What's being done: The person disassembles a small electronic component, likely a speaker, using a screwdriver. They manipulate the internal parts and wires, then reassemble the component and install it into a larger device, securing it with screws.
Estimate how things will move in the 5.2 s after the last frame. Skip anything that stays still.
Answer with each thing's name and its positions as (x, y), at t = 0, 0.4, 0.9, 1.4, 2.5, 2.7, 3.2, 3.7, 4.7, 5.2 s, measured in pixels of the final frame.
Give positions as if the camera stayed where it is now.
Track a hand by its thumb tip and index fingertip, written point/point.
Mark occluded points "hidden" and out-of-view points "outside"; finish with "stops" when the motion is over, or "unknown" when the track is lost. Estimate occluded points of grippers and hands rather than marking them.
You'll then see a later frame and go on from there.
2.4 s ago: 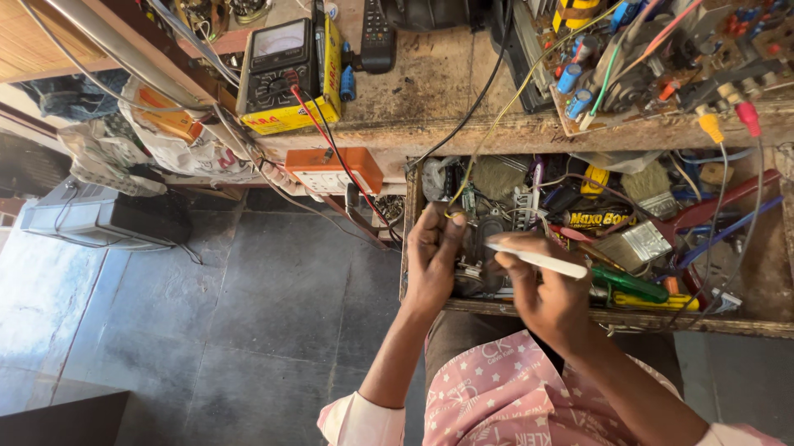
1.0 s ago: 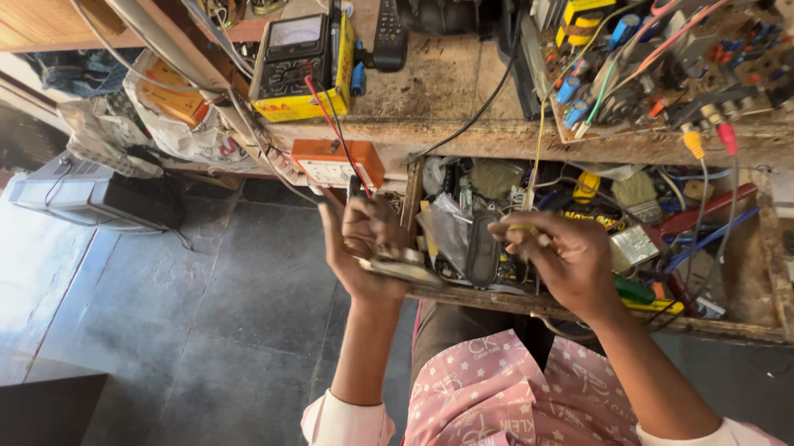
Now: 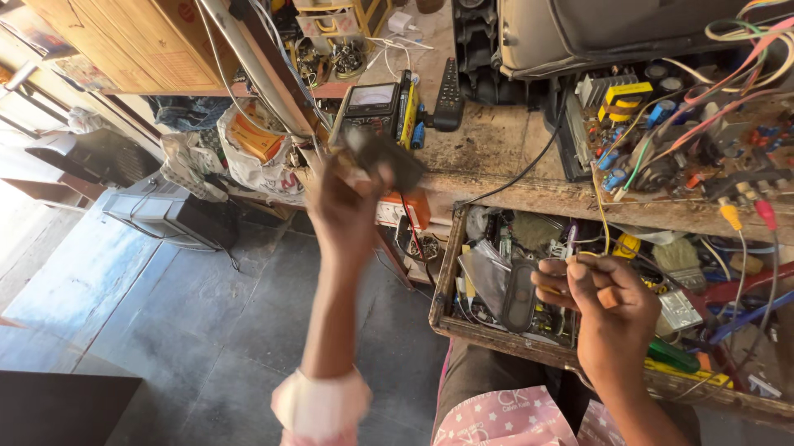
oval metal-framed speaker with round magnet: (520, 295) (520, 295) (535, 282) (500, 289) (482, 251) (481, 251) (486, 256) (486, 266) (468, 247) (467, 245)
oval speaker with dark cone: (385, 156) (381, 106) (361, 114) stops
thin yellow wire: (602, 211) (645, 230) (652, 227) (631, 233) (619, 238) (618, 237) (617, 236) (610, 236) (600, 227) (606, 216)
left hand: (390, 169)/(359, 144) (397, 115)/(392, 70) (562, 301)/(517, 264) (483, 263)/(509, 269) (443, 245)/(482, 205) (442, 246)/(479, 206) (446, 251)/(484, 210) (445, 268)/(479, 229) (426, 243)/(465, 206) (426, 241)/(462, 204)
right hand: (578, 269)/(567, 264) (587, 301)/(587, 283) (595, 305)/(597, 294) (589, 304)/(576, 284) (537, 312)/(536, 293) (535, 311)/(537, 296) (532, 313)/(536, 298) (536, 321)/(537, 303) (540, 294)/(544, 271) (531, 281)/(532, 266)

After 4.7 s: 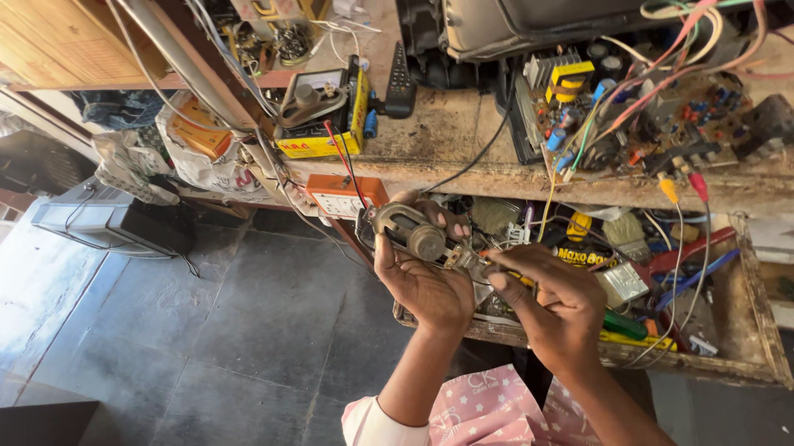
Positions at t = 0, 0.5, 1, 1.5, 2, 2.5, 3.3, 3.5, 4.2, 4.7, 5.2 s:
oval metal-framed speaker with round magnet: (418, 237) (418, 234) (419, 234) (415, 208) (400, 13) outside outside outside outside outside outside
thin yellow wire: (548, 204) (554, 193) (553, 190) (552, 186) hidden hidden hidden hidden (441, 76) stops
left hand: (377, 236)/(414, 196) (376, 235)/(410, 194) (379, 237)/(415, 193) (380, 208)/(421, 170) (330, 146)/(344, 102) (362, 155)/(376, 145) outside outside outside outside outside
right hand: (494, 276)/(497, 253) (484, 264)/(485, 249) (480, 262)/(480, 247) (458, 256)/(467, 227) (400, 63)/(403, 29) outside outside outside outside (433, 109)/(430, 100) (424, 126)/(431, 126)

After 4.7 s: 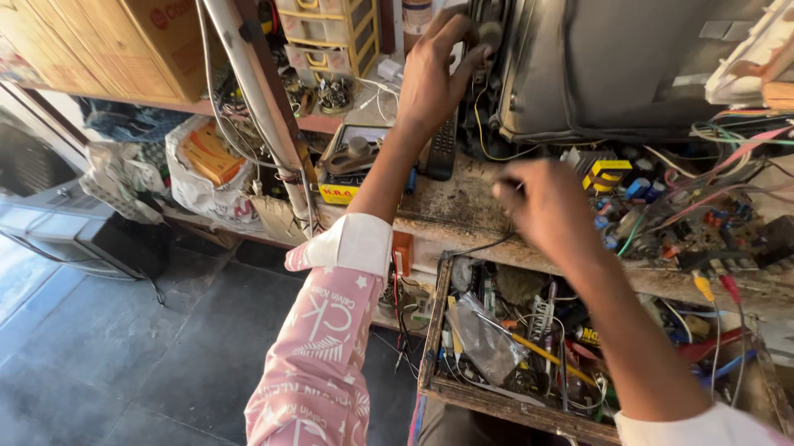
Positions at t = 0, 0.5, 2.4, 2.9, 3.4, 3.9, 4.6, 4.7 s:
oval metal-framed speaker with round magnet: (488, 30) (501, 26) hidden (505, 21) stops
yellow screwdriver with green handle: (568, 368) (568, 368) (568, 368) (574, 383) (684, 404) (774, 289) (625, 192) (623, 191)
left hand: (487, 46)/(470, 35) (491, 56)/(477, 51) (467, 68)/(477, 60) (471, 59)/(481, 58) (475, 62)/(484, 61) (469, 59)/(479, 57) (471, 62)/(489, 61) (472, 63)/(489, 60)
right hand: (496, 189)/(493, 180) (473, 200)/(480, 201) (648, 438)/(643, 397) (634, 422)/(638, 384) (771, 429)/(765, 402) outside (668, 274)/(680, 254) (666, 270)/(678, 250)

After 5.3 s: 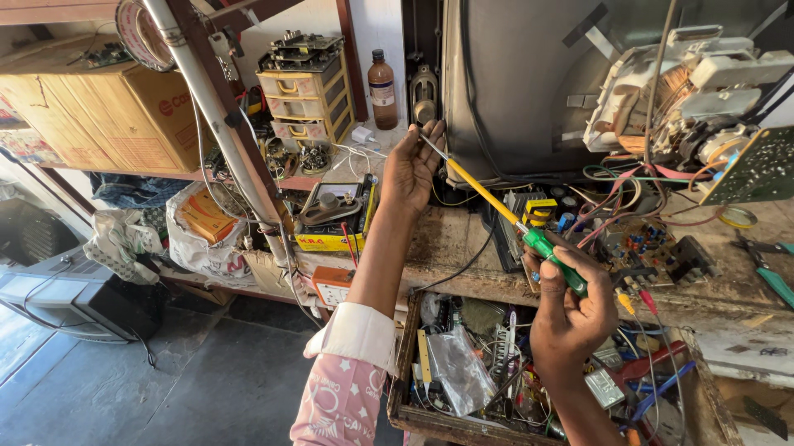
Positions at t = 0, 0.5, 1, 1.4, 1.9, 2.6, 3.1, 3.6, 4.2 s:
yellow screwdriver with green handle: (504, 212) (488, 207) (485, 194) (497, 175) (491, 165) (481, 152) (476, 141) (467, 121) (457, 123)
left hand: (412, 129)/(424, 126) (423, 118)/(427, 122) (423, 108)/(432, 111) (433, 119)/(424, 101) (431, 123)/(428, 104) (430, 123)/(425, 102) (430, 113)/(417, 97) (434, 114)/(421, 100) (436, 112)/(415, 93)
right hand: (546, 265)/(553, 251) (505, 267)/(511, 248) (500, 245)/(505, 230) (515, 229)/(522, 214) (512, 218)/(517, 204) (498, 199)/(501, 184) (489, 184)/(491, 169) (477, 154)/(511, 123) (471, 154)/(480, 120)

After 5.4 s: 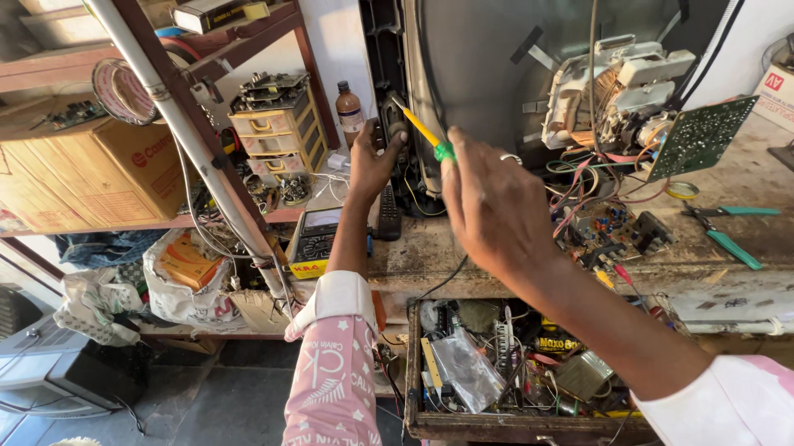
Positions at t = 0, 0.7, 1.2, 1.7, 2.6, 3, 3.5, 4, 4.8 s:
yellow screwdriver with green handle: (431, 138) (431, 140) (426, 148) (421, 148) (435, 146) (423, 144) (414, 152) (431, 148) (470, 226)
right hand: (447, 168)/(456, 130) (446, 164)/(454, 132) (448, 186)/(439, 161) (439, 191)/(437, 173) (435, 172)/(428, 166) (434, 164)/(427, 161) (431, 189)/(425, 171) (440, 172)/(436, 155) (497, 253)/(482, 229)

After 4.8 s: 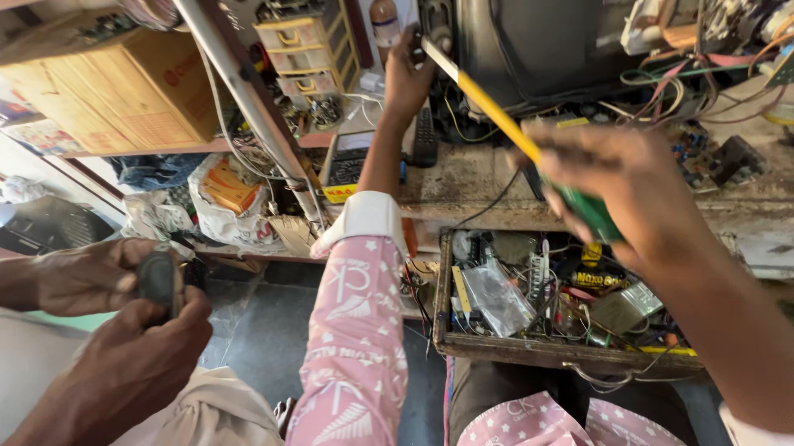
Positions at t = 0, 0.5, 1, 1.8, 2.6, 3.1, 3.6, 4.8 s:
yellow screwdriver with green handle: (521, 140) (580, 300) (563, 282) (537, 277) (484, 174) (479, 159) (488, 158) (474, 151)
left hand: (447, 47)/(432, 24) (443, 177)/(436, 172) (456, 154)/(460, 151) (454, 166)/(458, 171) (449, 101)/(455, 105) (438, 95)/(439, 98) (441, 83)/(423, 66) (441, 78)/(420, 78)
right hand: (552, 172)/(535, 144) (609, 329)/(600, 301) (576, 318)/(571, 281) (549, 313)/(542, 274) (482, 196)/(483, 178) (478, 183)/(479, 160) (491, 188)/(491, 163) (473, 173)/(475, 150)

